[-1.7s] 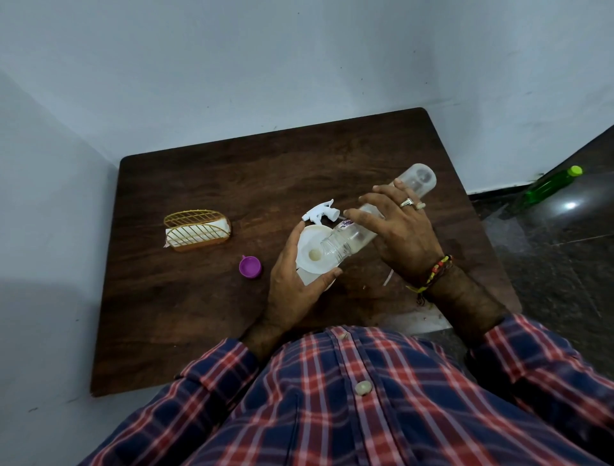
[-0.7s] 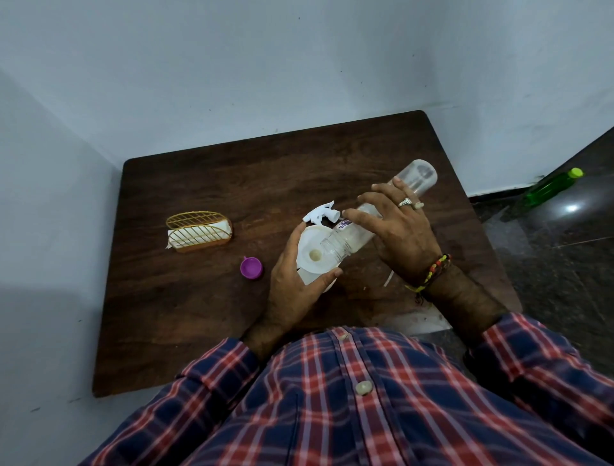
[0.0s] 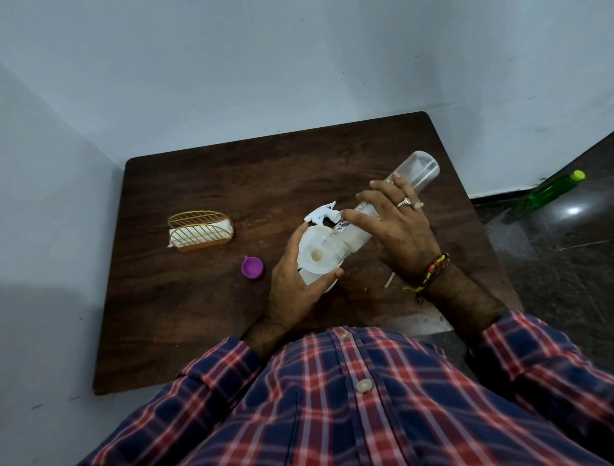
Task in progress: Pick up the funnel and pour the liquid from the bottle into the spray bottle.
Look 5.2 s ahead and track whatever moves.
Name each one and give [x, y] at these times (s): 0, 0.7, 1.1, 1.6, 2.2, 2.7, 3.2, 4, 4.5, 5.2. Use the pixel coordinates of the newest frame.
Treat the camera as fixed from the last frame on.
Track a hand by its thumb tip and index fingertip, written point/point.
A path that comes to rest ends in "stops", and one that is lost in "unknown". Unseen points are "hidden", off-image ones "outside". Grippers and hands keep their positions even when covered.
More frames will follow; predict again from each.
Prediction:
clear plastic bottle: [381, 203] [386, 200] [386, 200] [391, 201] [383, 201] [379, 217] [366, 234] [377, 227] [385, 227] [384, 228]
right hand: [369, 219]/[353, 207] [366, 211]/[351, 205] [363, 213]/[351, 205] [365, 213]/[353, 205] [355, 216]/[342, 210] [359, 231]/[347, 211] [353, 253]/[356, 211] [363, 247]/[374, 214] [368, 243]/[381, 213] [366, 243]/[380, 214]

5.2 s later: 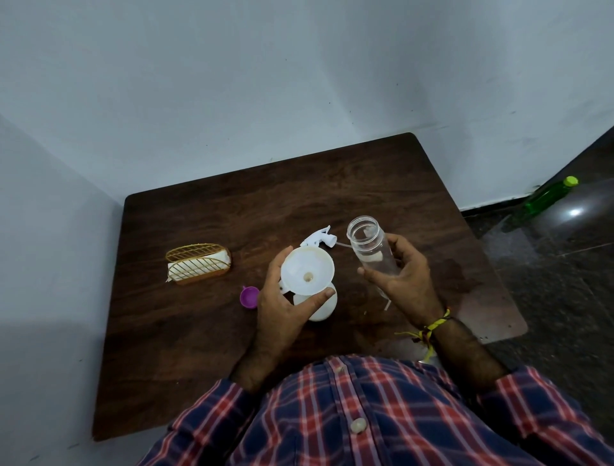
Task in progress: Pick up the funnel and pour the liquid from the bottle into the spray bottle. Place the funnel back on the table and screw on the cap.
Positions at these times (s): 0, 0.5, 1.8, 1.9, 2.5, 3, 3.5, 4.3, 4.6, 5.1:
clear plastic bottle: [375, 255] [374, 255] [363, 252] [360, 253] [330, 216] [319, 206] [316, 206] [326, 217] [318, 214] [317, 213]
white funnel: [308, 271] [305, 268] [284, 250] [278, 239] [253, 190] [255, 184] [246, 183] stops
purple bottle cap: [249, 297] [249, 297] [249, 297] [249, 297] [249, 297] [249, 297] [249, 297] [260, 230] [271, 185] [281, 184]
left hand: [330, 290]/[292, 249] [328, 287]/[287, 246] [309, 264]/[263, 235] [303, 251]/[259, 226] [266, 201]/[243, 185] [247, 187]/[241, 174] [268, 220]/[255, 195] [257, 228]/[246, 216] [268, 184]/[271, 179] [283, 193]/[274, 176]
right hand: [358, 270]/[370, 240] [358, 272]/[369, 240] [347, 265]/[356, 235] [344, 264]/[353, 235] [315, 228]/[324, 204] [308, 220]/[313, 199] [302, 218]/[309, 197] [312, 232]/[323, 201] [309, 235]/[322, 204] [303, 235]/[317, 194]

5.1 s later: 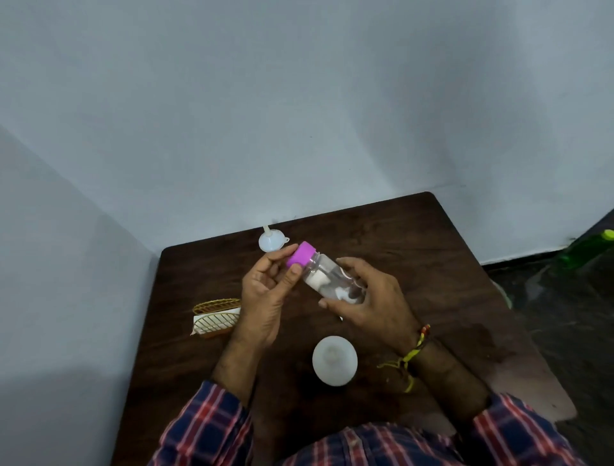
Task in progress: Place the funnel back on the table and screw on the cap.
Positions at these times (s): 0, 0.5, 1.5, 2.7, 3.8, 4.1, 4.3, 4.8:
clear plastic bottle: [335, 282] [353, 322] [347, 315] [345, 332] [267, 307] [224, 268] [216, 252] [207, 238]
purple bottle cap: [301, 255] [303, 263] [297, 265] [286, 280] [223, 257] [192, 228] [193, 219] [191, 214]
left hand: [303, 266]/[296, 247] [296, 268]/[301, 247] [284, 260]/[278, 244] [290, 283]/[260, 256] [235, 367]/[184, 369] [248, 371]/[179, 371] [244, 369]/[180, 369] [252, 367]/[181, 370]
right hand: [321, 303]/[335, 263] [336, 298]/[327, 294] [323, 298]/[320, 282] [317, 308]/[311, 311] [238, 297]/[250, 281] [199, 264]/[216, 248] [196, 251]/[214, 234] [193, 241]/[205, 224]

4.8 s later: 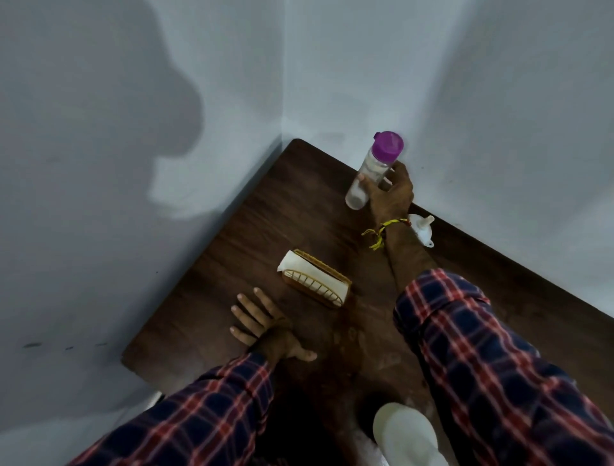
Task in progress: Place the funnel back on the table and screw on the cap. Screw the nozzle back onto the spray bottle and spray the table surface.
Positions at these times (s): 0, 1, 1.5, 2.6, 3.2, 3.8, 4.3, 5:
white trigger spray nozzle: hidden hidden [454, 397] [489, 356] outside outside outside [456, 425]
translucent white spray bottle: [407, 437] [407, 437] [407, 437] [414, 447] [418, 435] [415, 442] [407, 422] [416, 438]
left hand: [318, 355]/[250, 293] [322, 360]/[249, 292] [319, 365]/[253, 295] outside/[421, 408] [436, 451]/[426, 407] [447, 450]/[431, 404] [437, 433]/[422, 389] [442, 447]/[424, 398]
right hand: [358, 177]/[382, 164] [382, 231]/[421, 217] [487, 412]/[506, 395] [498, 367]/[515, 358] outside outside outside [455, 441]/[458, 418]

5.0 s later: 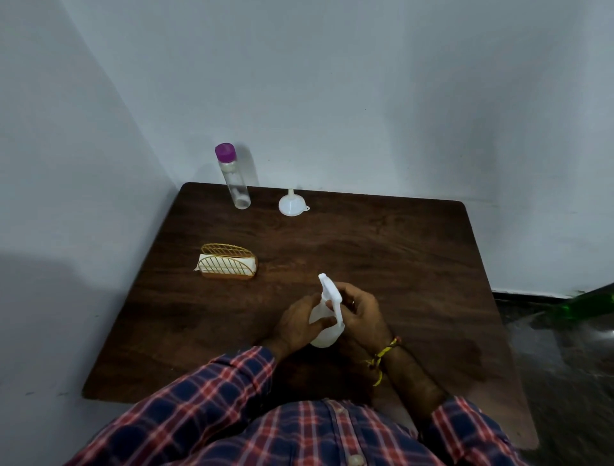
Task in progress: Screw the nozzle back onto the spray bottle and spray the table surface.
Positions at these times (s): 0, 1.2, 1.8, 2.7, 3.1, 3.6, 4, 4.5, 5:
white trigger spray nozzle: [331, 293] [330, 301] [323, 306] [323, 310] [323, 308] [323, 306] [324, 309] [357, 288] [344, 280]
translucent white spray bottle: [326, 327] [327, 325] [328, 331] [328, 336] [326, 335] [322, 330] [323, 337] [350, 340] [369, 354]
left hand: [334, 315]/[321, 297] [333, 322]/[326, 300] [323, 321]/[321, 303] [321, 327]/[325, 305] [327, 341]/[327, 310] [330, 339]/[318, 312] [326, 341]/[324, 313] [315, 339]/[304, 300] [285, 343]/[282, 306]
right hand: [329, 300]/[325, 286] [330, 306]/[323, 296] [322, 313]/[331, 301] [322, 317]/[329, 306] [317, 318]/[334, 307] [316, 315]/[324, 303] [303, 311]/[307, 294] [335, 289]/[335, 276] [327, 284]/[327, 277]

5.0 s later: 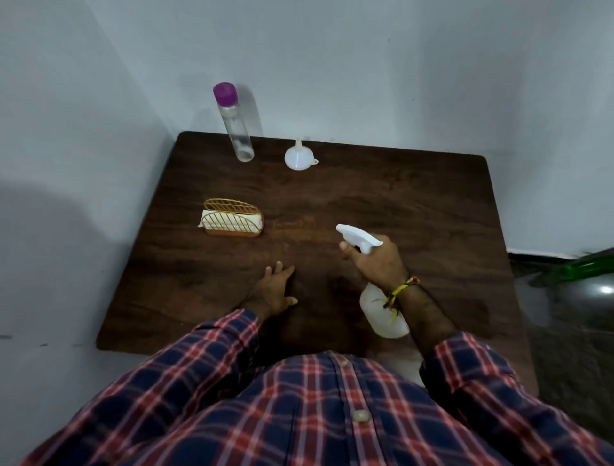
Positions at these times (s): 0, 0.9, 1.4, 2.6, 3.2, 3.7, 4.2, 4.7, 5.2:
white trigger spray nozzle: [359, 237] [355, 283] [396, 253] [443, 255] [403, 285] [402, 231] [375, 261] [431, 258] [414, 271]
translucent white spray bottle: [383, 311] [415, 347] [426, 336] [448, 349] [446, 368] [417, 313] [434, 330] [454, 349] [446, 356]
left hand: [294, 299]/[290, 263] [285, 301]/[291, 264] [304, 298]/[303, 265] [328, 299]/[323, 265] [328, 298]/[324, 265] [315, 292]/[309, 259] [316, 290]/[309, 256] [326, 294]/[322, 260] [327, 293]/[321, 260]
right hand: [341, 242]/[340, 234] [338, 290]/[336, 273] [376, 256]/[392, 263] [416, 250]/[435, 260] [387, 289]/[393, 281] [377, 234]/[397, 238] [358, 264]/[367, 257] [416, 260]/[434, 267] [399, 272]/[419, 277]

